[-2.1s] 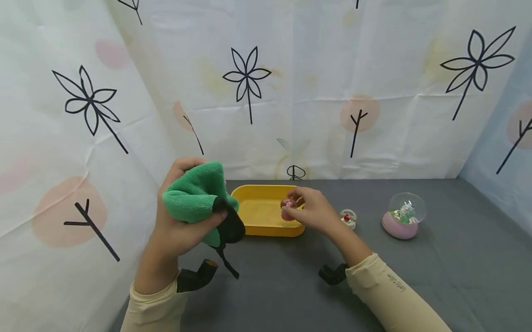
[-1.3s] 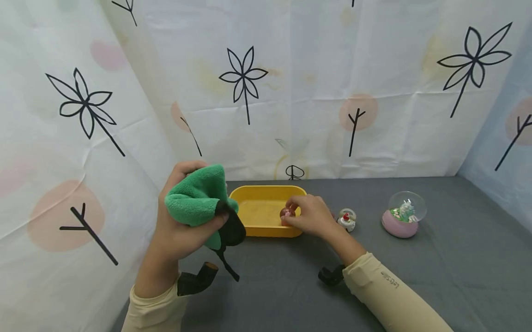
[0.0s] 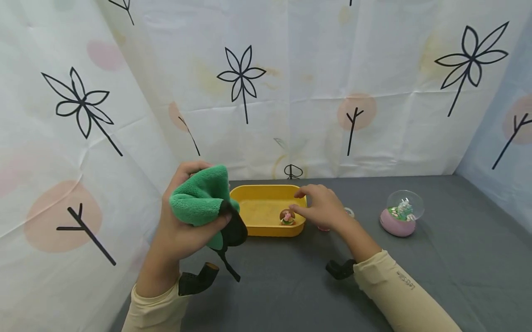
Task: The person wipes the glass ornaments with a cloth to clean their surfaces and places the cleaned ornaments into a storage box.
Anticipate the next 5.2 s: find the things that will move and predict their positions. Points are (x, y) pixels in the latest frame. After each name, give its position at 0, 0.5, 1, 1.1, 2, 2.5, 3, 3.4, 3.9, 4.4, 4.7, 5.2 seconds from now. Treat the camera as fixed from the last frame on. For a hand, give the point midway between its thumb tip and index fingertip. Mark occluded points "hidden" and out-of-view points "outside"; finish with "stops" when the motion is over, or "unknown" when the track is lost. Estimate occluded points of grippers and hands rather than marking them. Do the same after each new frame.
green cleaning cloth: (206, 202) (211, 204) (210, 204) (210, 205) (216, 205) (217, 206) (217, 206) (218, 205) (219, 205) (217, 206) (219, 206) (227, 209)
small Santa glass globe with white base: (348, 215) (348, 215) (348, 215) (348, 215) (348, 215) (348, 215) (345, 220) (345, 220) (345, 220) (346, 207) (342, 194) (336, 191)
left hand: (218, 192) (223, 193) (222, 193) (222, 194) (229, 195) (230, 196) (231, 196) (232, 196) (232, 197) (231, 196) (233, 197) (242, 201)
right hand: (291, 204) (302, 197) (323, 198) (327, 199) (341, 213) (340, 217) (341, 222) (342, 226) (343, 228) (344, 215) (343, 202) (335, 197)

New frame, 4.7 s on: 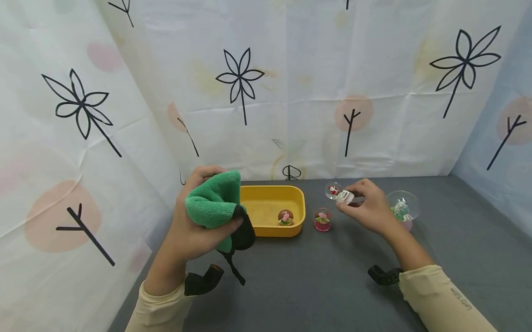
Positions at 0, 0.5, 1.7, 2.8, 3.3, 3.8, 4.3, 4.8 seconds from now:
green cleaning cloth: (218, 206) (226, 208) (240, 216) (255, 227) (256, 229) (259, 231) stops
small Santa glass globe with white base: (339, 194) (332, 190) (307, 217) (299, 237) (296, 236) (294, 235) (292, 236) (290, 239)
left hand: (232, 197) (240, 201) (259, 213) (272, 226) (276, 229) (280, 232) (284, 233) (284, 235)
right hand: (340, 202) (332, 197) (310, 223) (302, 239) (300, 238) (298, 238) (296, 240) (295, 241)

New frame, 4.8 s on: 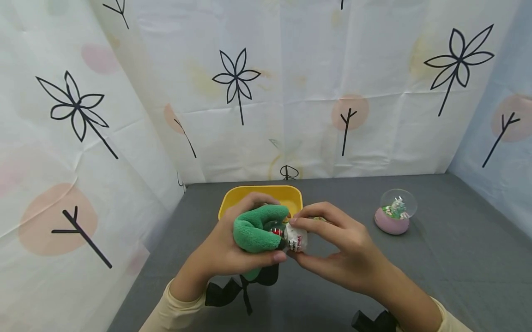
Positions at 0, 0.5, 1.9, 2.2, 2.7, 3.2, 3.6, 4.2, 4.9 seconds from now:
left hand: (281, 234) (280, 232) (275, 227) stops

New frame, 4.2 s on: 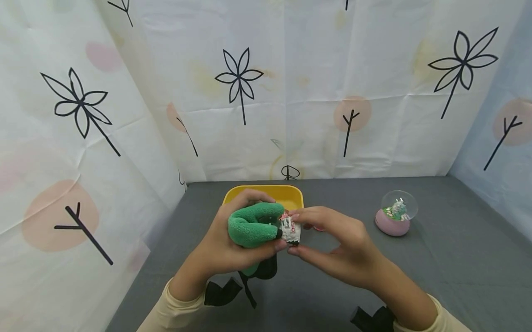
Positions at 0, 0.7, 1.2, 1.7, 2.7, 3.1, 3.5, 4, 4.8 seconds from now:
small Santa glass globe with white base: (283, 229) (282, 229) (283, 230) (282, 231) (282, 232) (282, 233) (284, 230) (316, 224) (302, 231)
right hand: (291, 238) (288, 238) (289, 239) (290, 239) (289, 243) (289, 243) (289, 236) (313, 216) (300, 237)

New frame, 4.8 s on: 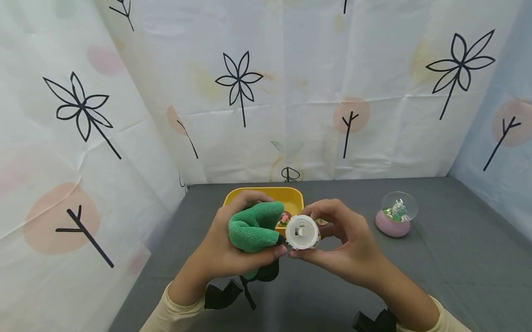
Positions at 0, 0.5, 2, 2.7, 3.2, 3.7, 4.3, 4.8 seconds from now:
small Santa glass globe with white base: (303, 231) (296, 232) (293, 233) (290, 233) stops
right hand: (301, 238) (292, 237) (295, 241) (290, 242) (291, 241) (291, 243) (295, 235) (292, 236)

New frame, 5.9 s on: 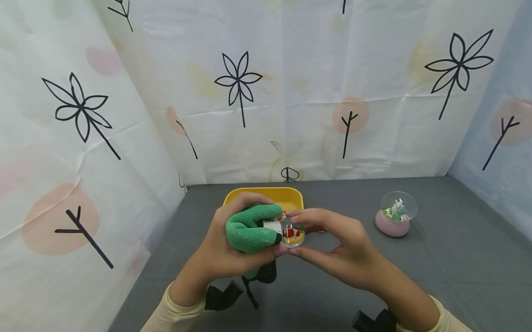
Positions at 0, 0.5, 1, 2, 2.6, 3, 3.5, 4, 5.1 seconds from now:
green cleaning cloth: (252, 232) (254, 234) (258, 237) (257, 238) (252, 235) (252, 235) (252, 235) (251, 236) (227, 223)
small Santa glass globe with white base: (285, 231) (286, 234) (287, 240) (288, 239) (283, 236) (284, 237) (284, 238) (286, 240) (300, 220)
left hand: (277, 229) (280, 231) (284, 237) (283, 237) (279, 233) (279, 232) (279, 233) (278, 235) (249, 215)
right hand: (291, 240) (291, 244) (289, 248) (293, 240) (291, 245) (290, 245) (289, 247) (291, 242) (301, 222)

